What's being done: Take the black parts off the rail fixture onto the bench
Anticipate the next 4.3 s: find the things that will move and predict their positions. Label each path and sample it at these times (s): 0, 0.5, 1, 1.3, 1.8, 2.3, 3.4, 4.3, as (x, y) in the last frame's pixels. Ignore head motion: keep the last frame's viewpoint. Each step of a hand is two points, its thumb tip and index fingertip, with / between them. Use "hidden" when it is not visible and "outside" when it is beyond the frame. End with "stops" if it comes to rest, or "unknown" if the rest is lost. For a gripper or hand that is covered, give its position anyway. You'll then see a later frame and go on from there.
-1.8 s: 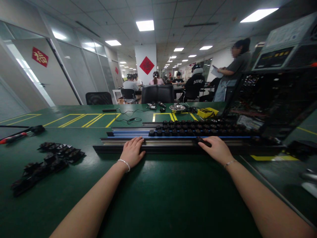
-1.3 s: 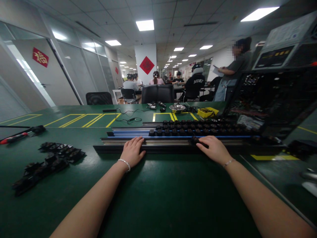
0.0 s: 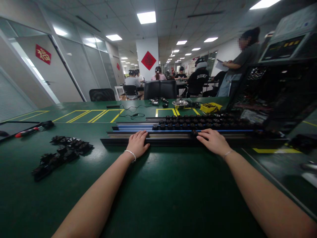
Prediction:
small black plastic part: (195, 133) (193, 134) (189, 134) (186, 134) (184, 134) (178, 135) (174, 134) (172, 134)
left hand: (148, 144)/(148, 133) (148, 143)/(148, 133) (148, 143)/(148, 133) (148, 144)/(148, 133) (148, 144)/(149, 134) (148, 145)/(151, 133) (157, 149)/(166, 137) (175, 149)/(177, 135)
right hand: (198, 136)/(197, 135) (196, 136)/(195, 134) (191, 137)/(190, 134) (187, 139)/(186, 134) (185, 140)/(185, 134) (182, 143)/(181, 135) (179, 144)/(178, 135) (182, 146)/(179, 136)

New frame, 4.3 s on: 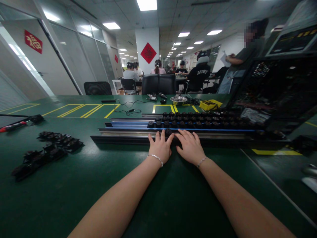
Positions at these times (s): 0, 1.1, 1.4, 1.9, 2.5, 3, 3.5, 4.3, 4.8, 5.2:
small black plastic part: (168, 132) (162, 132) (161, 132) (157, 132) (154, 132) (152, 132) (149, 132) (145, 131) (142, 131) (139, 131)
left hand: (171, 149)/(173, 134) (165, 146)/(168, 133) (165, 146)/(166, 132) (162, 146)/(162, 133) (162, 147)/(159, 132) (160, 147)/(156, 132) (159, 147)/(153, 132) (156, 146)/(149, 131) (153, 146)/(146, 132) (151, 145)/(144, 131)

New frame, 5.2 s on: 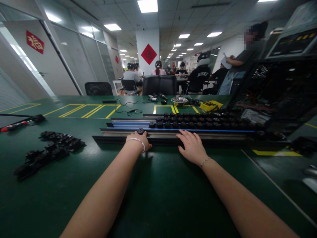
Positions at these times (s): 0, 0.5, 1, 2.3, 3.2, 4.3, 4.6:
small black plastic part: (141, 131) (139, 131) (136, 130) (133, 130) (132, 132) (128, 131) (125, 131)
left hand: (152, 145)/(145, 131) (150, 145)/(143, 131) (149, 144)/(141, 131) (144, 143)/(138, 131) (145, 137)/(138, 131) (134, 133)/(133, 131) (132, 133)/(131, 132)

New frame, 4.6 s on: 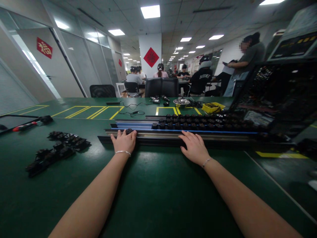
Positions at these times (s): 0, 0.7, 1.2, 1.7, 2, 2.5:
small black plastic part: (129, 132) (125, 131) (124, 131) (119, 131) (117, 131) (114, 131)
left hand: (136, 133)/(135, 132) (131, 132)/(131, 132) (129, 131)/(130, 132) (123, 130)/(124, 131) (121, 130)/(122, 131) (116, 130)/(115, 128)

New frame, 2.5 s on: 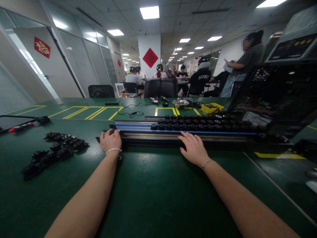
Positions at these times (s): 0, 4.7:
small black plastic part: (112, 132) (86, 140)
left hand: (114, 131)/(114, 129) (93, 134)/(95, 139)

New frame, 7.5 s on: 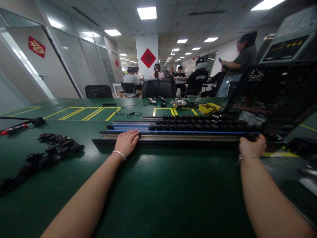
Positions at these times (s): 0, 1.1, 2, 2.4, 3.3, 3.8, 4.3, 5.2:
small black plastic part: (251, 138) hidden (237, 137) (234, 136) (230, 136) (227, 136) (224, 136) (221, 136)

